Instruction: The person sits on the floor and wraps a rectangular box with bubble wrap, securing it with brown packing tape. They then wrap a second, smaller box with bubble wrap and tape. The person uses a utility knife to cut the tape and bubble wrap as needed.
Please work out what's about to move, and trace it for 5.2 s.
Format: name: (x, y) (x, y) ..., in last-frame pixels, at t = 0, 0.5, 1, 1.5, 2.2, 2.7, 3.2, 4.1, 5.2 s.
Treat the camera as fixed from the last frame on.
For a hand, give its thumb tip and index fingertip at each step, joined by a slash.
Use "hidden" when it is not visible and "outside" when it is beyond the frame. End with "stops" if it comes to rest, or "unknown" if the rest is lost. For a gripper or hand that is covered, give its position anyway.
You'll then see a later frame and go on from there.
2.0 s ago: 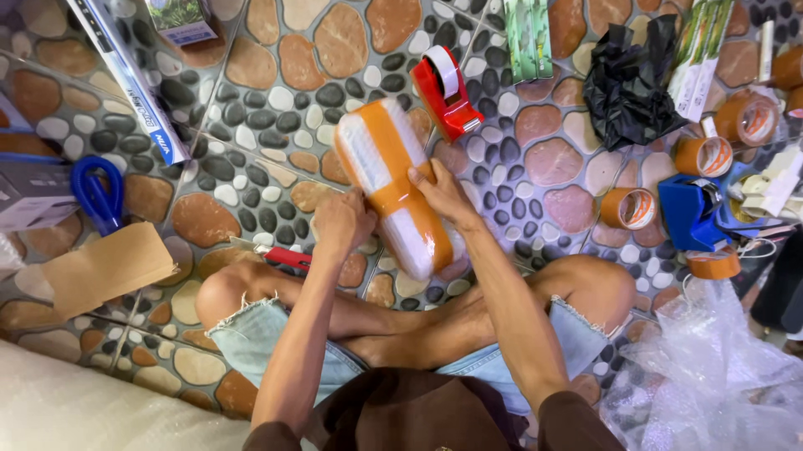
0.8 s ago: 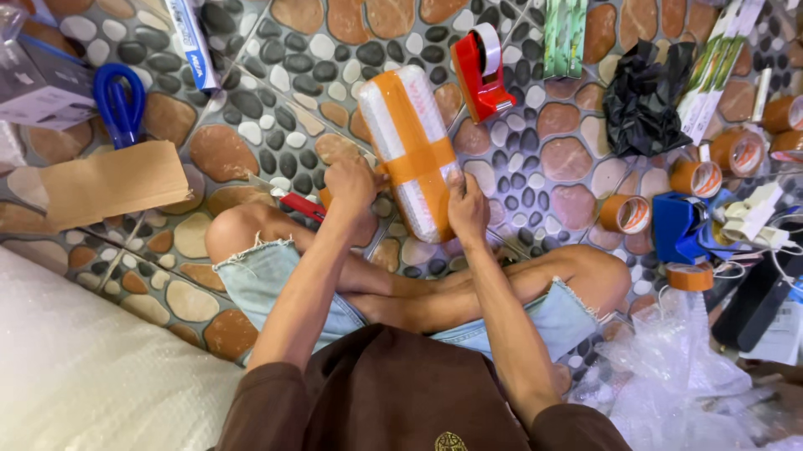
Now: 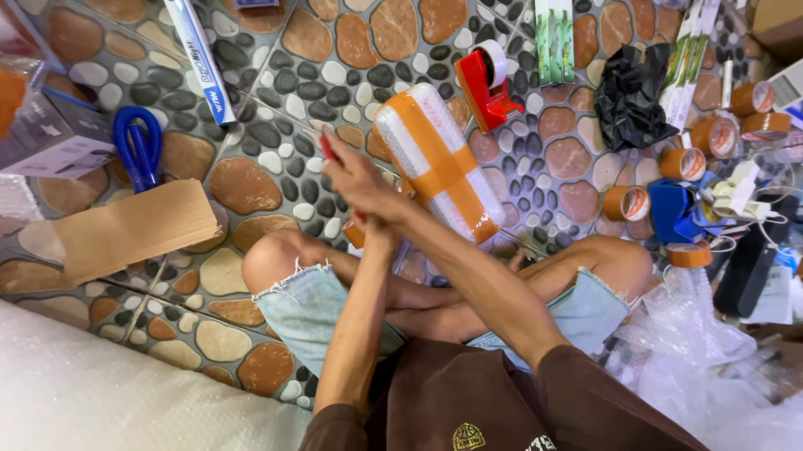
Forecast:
white parcel with orange-brown tape: (439, 165) (439, 165) (446, 169) outside outside outside hidden hidden hidden
brown packing tape roll: (364, 231) (357, 197) (316, 184) (326, 187) (324, 181) (315, 195) (402, 177) (559, 171) (559, 171)
red utility knife: (329, 149) (405, 224) (413, 243) (413, 243) (407, 243) hidden hidden hidden hidden
red tape dispenser: (487, 86) (487, 86) (487, 86) (487, 86) (487, 86) (487, 82) (563, 137) (598, 158) (598, 158)
clear bubble wrap sheet: hidden hidden hidden hidden hidden hidden hidden (800, 352) (411, 147)
left hand: (377, 195)/(377, 198) (369, 192)/(362, 192) (331, 173)/(317, 173) (356, 169)/(347, 165) (357, 177)/(348, 162) (352, 188)/(339, 178) (444, 189)/(443, 167) (457, 249)/(457, 229) (519, 60)/(526, 34)
right hand: (330, 172)/(323, 156) (406, 228)/(401, 206) (453, 244)/(461, 209) (400, 29)/outside (410, 263)/(414, 230) (492, 115)/(527, 97) (573, 168)/(590, 146) (745, 350)/(761, 340) (549, 200)/(536, 195)

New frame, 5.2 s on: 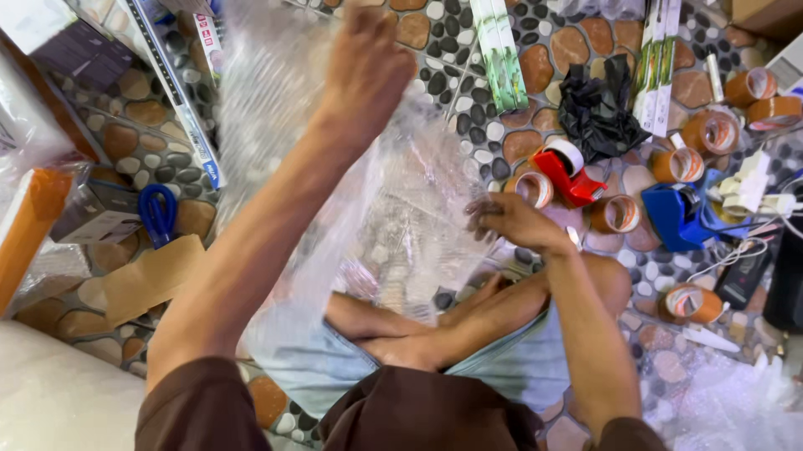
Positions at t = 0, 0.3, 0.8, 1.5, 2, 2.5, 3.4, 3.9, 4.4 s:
clear bubble wrap sheet: (351, 188) (396, 160) (393, 147) (393, 154) (383, 137) (395, 145) (390, 146) (390, 146) (389, 139)
white and blue WRGB lamp box: (208, 38) (208, 38) (208, 38) (208, 38) (217, 46) (245, 126) (384, 199) (398, 195) (399, 194)
small blue and white carton: outside outside hidden hidden hidden (209, 64) (253, 102) stops
left hand: (403, 106)/(402, 85) (452, 136)/(459, 104) (394, 122)/(389, 78) (376, 214)/(342, 185) (369, 195)/(348, 172) (386, 211)/(384, 191) (330, 201)/(315, 190) (337, 214)/(318, 205) (332, 244)/(305, 238)
right hand: (481, 219)/(469, 216) (456, 214)/(457, 201) (475, 219)/(479, 208) (394, 134)/(412, 108) (217, 85)/(233, 50) (255, 184)/(261, 143) (455, 222)/(428, 180) (458, 207)/(481, 194) (435, 278)/(435, 247)

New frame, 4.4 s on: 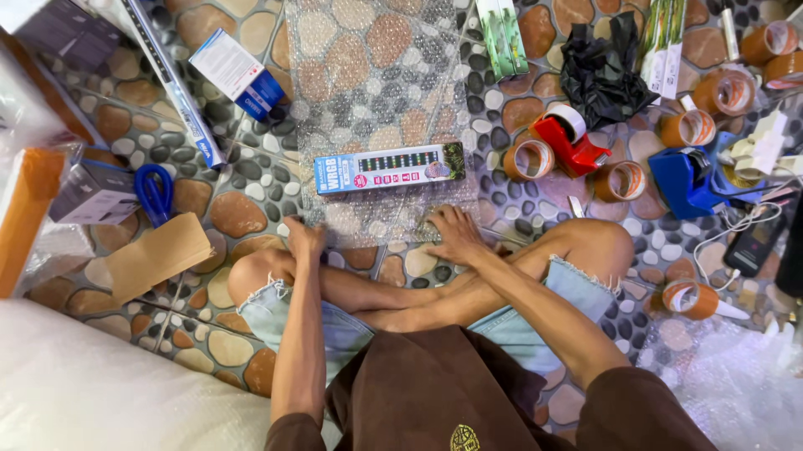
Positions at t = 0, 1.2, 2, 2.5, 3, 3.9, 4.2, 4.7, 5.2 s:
red utility knife: hidden hidden hidden hidden hidden (691, 266) (587, 197) (377, 165) (361, 182)
clear bubble wrap sheet: (379, 113) (368, 66) (397, 150) (392, 151) (393, 154) (399, 143) (395, 156) (395, 157) (406, 165)
white and blue WRGB lamp box: (389, 168) (389, 145) (367, 229) (367, 231) (366, 233) (379, 205) (375, 226) (373, 226) (369, 227)
left hand: (325, 221)/(298, 216) (374, 157)/(356, 135) (336, 226)/(342, 208) (329, 233)/(339, 211) (364, 244)/(380, 219) (388, 223)/(391, 189) (400, 245)/(385, 206) (370, 210)/(359, 184) (308, 185)/(327, 152)
right hand: (427, 252)/(427, 221) (423, 166)/(417, 121) (390, 253)/(407, 228) (388, 254)/(406, 228) (514, 206)/(530, 182) (692, 261)/(696, 260) (582, 204)/(592, 198) (380, 181)/(377, 168) (383, 206)/(378, 193)

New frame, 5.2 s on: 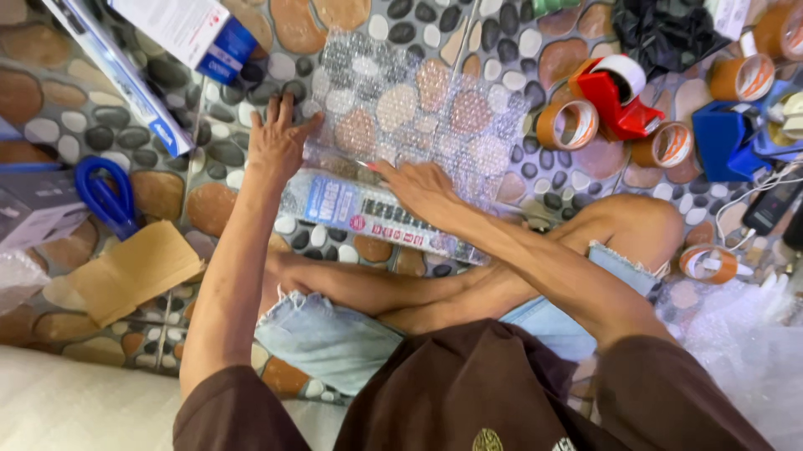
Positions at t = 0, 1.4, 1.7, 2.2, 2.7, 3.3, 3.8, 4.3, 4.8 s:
red utility knife: (374, 167) (434, 11) stops
red tape dispenser: (615, 98) (615, 98) (615, 98) (615, 98) (594, 87) (546, 87) (553, 92) stops
clear bubble wrap sheet: (414, 125) (414, 13) stops
white and blue WRGB lamp box: (386, 218) (392, 224) (389, 234) (392, 247) (400, 193) (396, 185) (402, 175) (397, 178) (446, 157)
left hand: (297, 158)/(317, 114) (406, 222)/(385, 175) (411, 227)/(389, 205) (399, 256)/(399, 221) (416, 207)/(409, 186) (423, 185)/(404, 180) (420, 181)/(406, 179) (418, 188)/(412, 165) (457, 174)/(435, 152)
right hand: (402, 193)/(393, 175) (406, 167)/(404, 142) (415, 203)/(417, 202) (444, 252)/(438, 231) (591, 133)/(621, 104) (564, 117)/(564, 118) (499, 158)/(504, 156) (583, 172)/(586, 161) (761, 184)/(802, 189)

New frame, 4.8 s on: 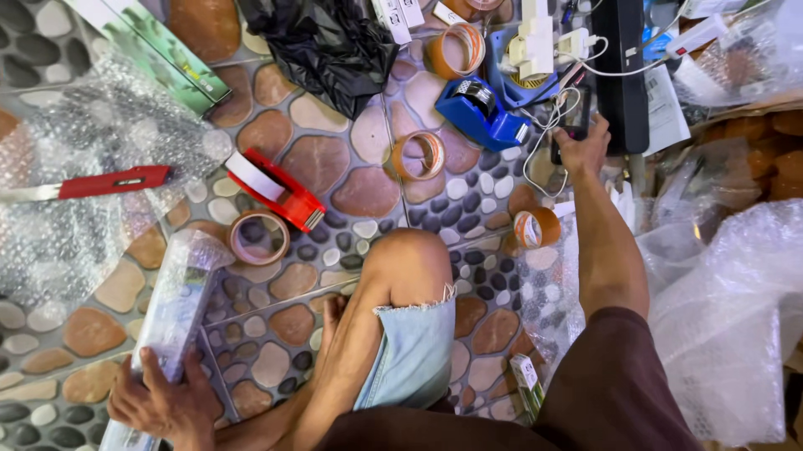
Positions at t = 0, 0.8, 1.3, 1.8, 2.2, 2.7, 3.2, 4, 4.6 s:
white and blue WRGB lamp box: (163, 345) (137, 359) outside outside outside outside outside outside outside
left hand: (190, 350)/(144, 350) (174, 358)/(127, 359) outside outside outside outside outside outside outside
right hand: (554, 130)/(590, 117) (332, 237)/(333, 219) outside outside outside (303, 196)/(305, 192) (302, 263)/(312, 253) (274, 227)/(283, 212) (334, 219)/(345, 213)

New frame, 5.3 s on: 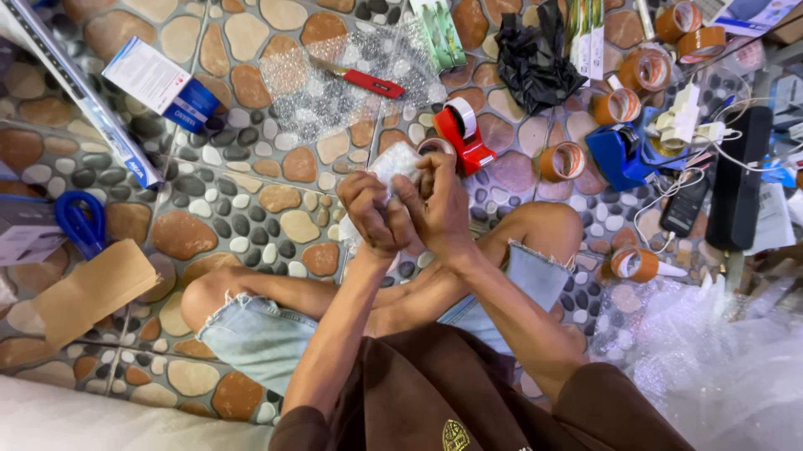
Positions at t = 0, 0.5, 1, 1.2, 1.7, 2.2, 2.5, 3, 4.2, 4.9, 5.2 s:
white and blue WRGB lamp box: (391, 178) (326, 227) (343, 231) (341, 238) (349, 244) (348, 237) (349, 242) (363, 225) (367, 230) (386, 223) (365, 204)
left hand: (391, 192)/(382, 199) (227, 254)/(199, 240) (354, 254)/(290, 219) (359, 259)/(327, 237) (352, 244)/(328, 232) (351, 233)/(349, 215) (372, 247)/(347, 220) (382, 239)/(361, 221) (404, 255)/(392, 249) (373, 236)/(370, 234) (348, 214)/(347, 220)
right hand: (398, 180)/(423, 162) (380, 236)/(367, 214) (363, 252)/(369, 217) (365, 256)/(366, 227) (366, 235)/(368, 186) (358, 243)/(359, 231) (349, 229)/(351, 223) (485, 154)/(488, 148) (384, 219)/(411, 214) (485, 151)/(487, 147) (495, 164)/(502, 168)

